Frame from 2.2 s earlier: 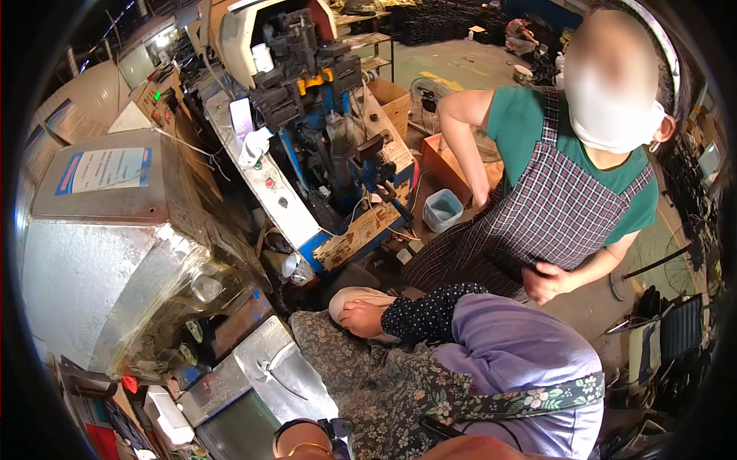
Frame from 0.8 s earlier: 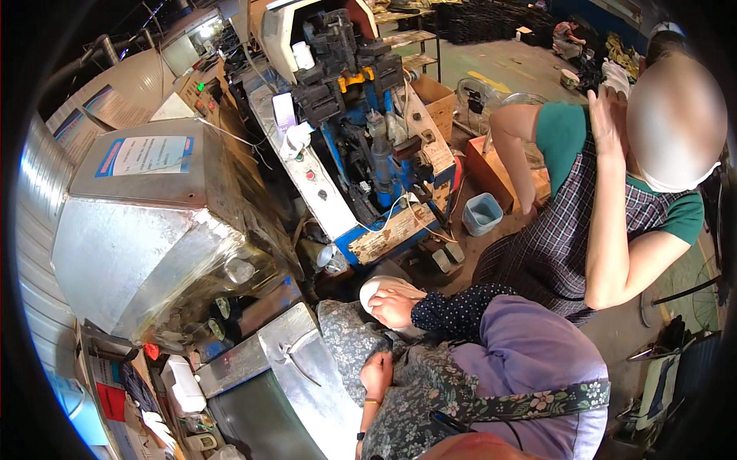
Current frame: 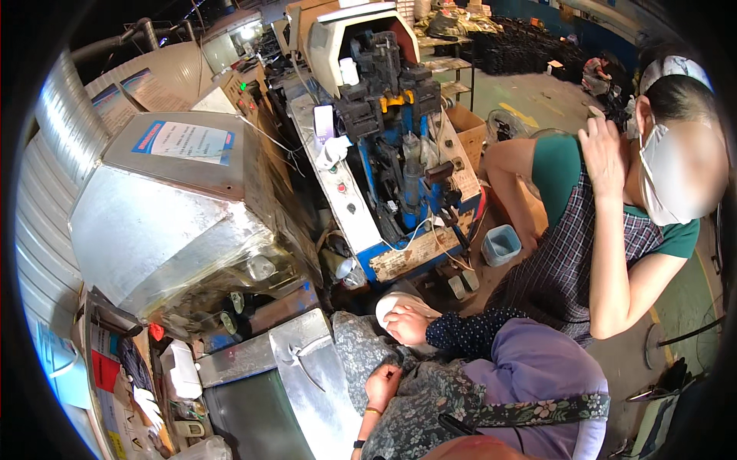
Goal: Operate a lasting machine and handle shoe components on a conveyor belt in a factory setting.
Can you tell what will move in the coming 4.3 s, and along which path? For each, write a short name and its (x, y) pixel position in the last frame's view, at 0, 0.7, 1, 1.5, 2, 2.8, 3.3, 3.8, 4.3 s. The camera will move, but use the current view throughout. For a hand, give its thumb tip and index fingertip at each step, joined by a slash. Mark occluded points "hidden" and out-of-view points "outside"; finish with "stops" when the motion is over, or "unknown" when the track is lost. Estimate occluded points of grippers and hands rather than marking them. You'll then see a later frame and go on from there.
black shoe with white insole: hidden hidden outside outside outside (343, 365) (375, 360) (378, 357) (368, 363)
left hand: (400, 371)/(397, 373) (397, 370)/(395, 371) (401, 368)/(399, 368) outside outside (372, 376)/(333, 369) (364, 346)/(337, 338) (365, 346)/(340, 337) (348, 352)/(331, 341)
right hand: (395, 334)/(392, 333) (396, 335)/(393, 333) (395, 331)/(394, 329) (400, 324)/(396, 323) (396, 334)/(395, 333) (321, 330)/(314, 323) (350, 340)/(339, 330) (363, 343)/(355, 333) (374, 334)/(377, 344)

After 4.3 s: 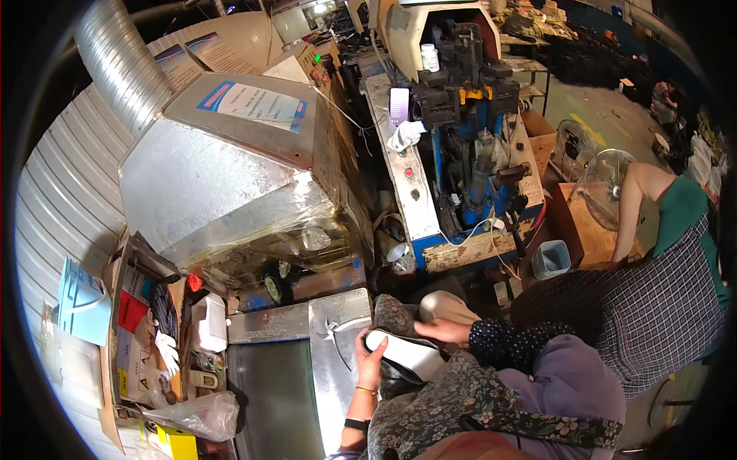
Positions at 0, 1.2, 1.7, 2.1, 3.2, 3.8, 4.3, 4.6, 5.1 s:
black shoe with white insole: (405, 356) (413, 353) (411, 353) (411, 354) (408, 361) (390, 348) (388, 334) (397, 352) (399, 353)
left hand: (386, 340)/(371, 327) (395, 336)/(379, 327) (393, 339)/(378, 328) (390, 340)/(372, 328) (384, 343)/(372, 330) (375, 342)/(375, 344) (362, 338)/(388, 327) (377, 351)/(392, 350) (388, 362)/(396, 361)
right hand: (416, 328)/(415, 338) (411, 336)/(410, 330) (426, 341)/(430, 324) (428, 339)/(436, 313) (416, 353)/(414, 344) (402, 349)/(404, 333) (401, 318)/(390, 321) (410, 335)/(402, 336) (409, 348)/(411, 331)

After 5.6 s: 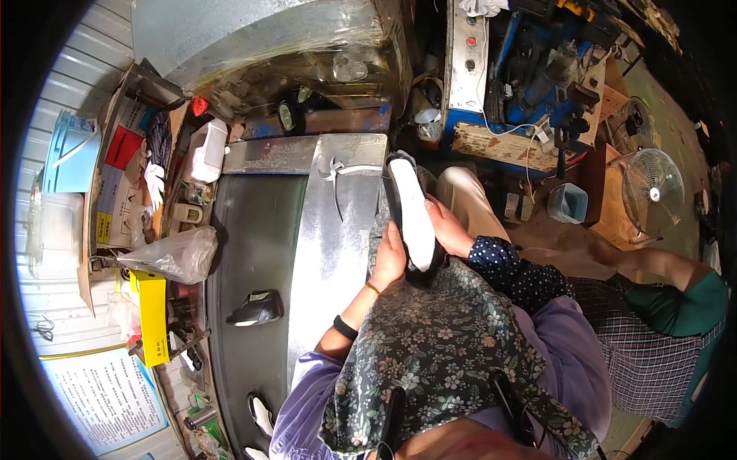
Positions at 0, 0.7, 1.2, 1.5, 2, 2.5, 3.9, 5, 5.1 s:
black shoe with white insole: (410, 216) (396, 225) (393, 225) (393, 220) (411, 204) (597, 50) (582, 21) stops
left hand: (390, 223)/(392, 222) (370, 196)/(371, 208) (373, 196)/(367, 213) (361, 191)/(380, 193) (366, 182)/(389, 180) (417, 244)/(417, 221) (409, 229)/(411, 224) (407, 223)/(408, 220) (407, 223)/(407, 219)
right hand: (427, 203)/(422, 196) (410, 218)/(413, 203) (405, 220)/(409, 205) (406, 212)/(405, 197) (442, 230)/(430, 196) (584, 89)/(597, 64) (565, 41)/(572, 23) (568, 32)/(573, 17) (569, 31)/(573, 16)

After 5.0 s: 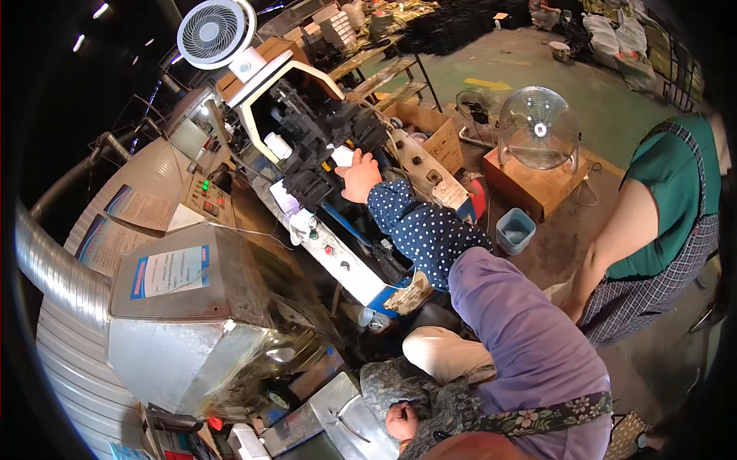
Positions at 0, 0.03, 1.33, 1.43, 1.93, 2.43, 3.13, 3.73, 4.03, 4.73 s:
black shoe with white insole: (346, 160) (345, 159) (346, 158) (351, 164) (356, 190) (395, 407) (423, 397) (423, 406) stops
left hand: (408, 408)/(406, 406) (407, 408)/(406, 406) (409, 408)/(407, 406) (408, 407)/(407, 405) (407, 404)/(405, 400) (366, 405)/(356, 399) (390, 402)/(373, 397) (390, 410)/(374, 403) (387, 410)/(373, 402) (387, 406)/(372, 398)
right hand: (348, 187)/(339, 169) (347, 187)/(338, 169) (350, 191)/(344, 172) (355, 199)/(348, 176) (378, 227)/(365, 192) (410, 419)/(385, 389) (386, 389)/(384, 387) (386, 405)/(386, 399) (391, 405)/(381, 394) (410, 393)/(418, 390)

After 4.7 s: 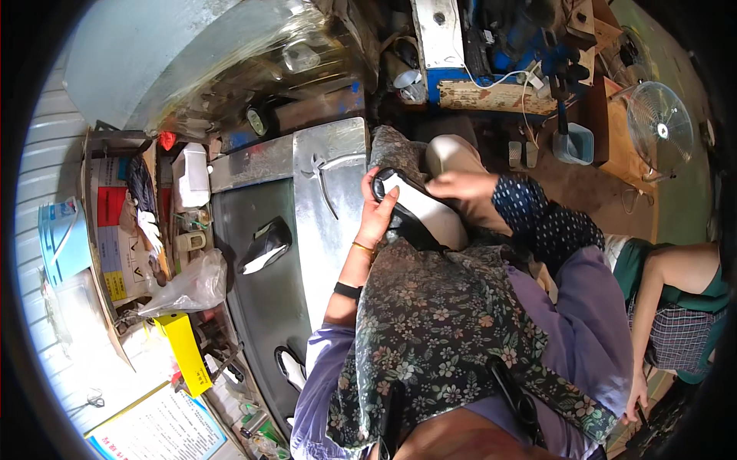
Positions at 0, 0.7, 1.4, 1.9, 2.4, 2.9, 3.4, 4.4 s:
black shoe with white insole: (419, 212) (425, 205) (380, 137) (270, 116) stops
black shoe with white insole: (266, 245) (266, 245) (266, 245) (258, 239) (275, 223) (316, 249) (389, 228) (391, 216)
left hand: (396, 191)/(381, 168) (416, 185)/(384, 162) (334, 248)/(332, 241) (293, 241)/(277, 224) (272, 234)/(255, 225) (293, 233)/(286, 219) (387, 185)/(370, 163) (369, 164)/(376, 149)
right hand: (428, 192)/(429, 193) (390, 154)/(399, 167) (422, 121)/(413, 117) (398, 224)/(392, 217) (454, 201)/(451, 196) (320, 237)/(288, 194) (387, 169)/(383, 155) (385, 133)/(386, 130)

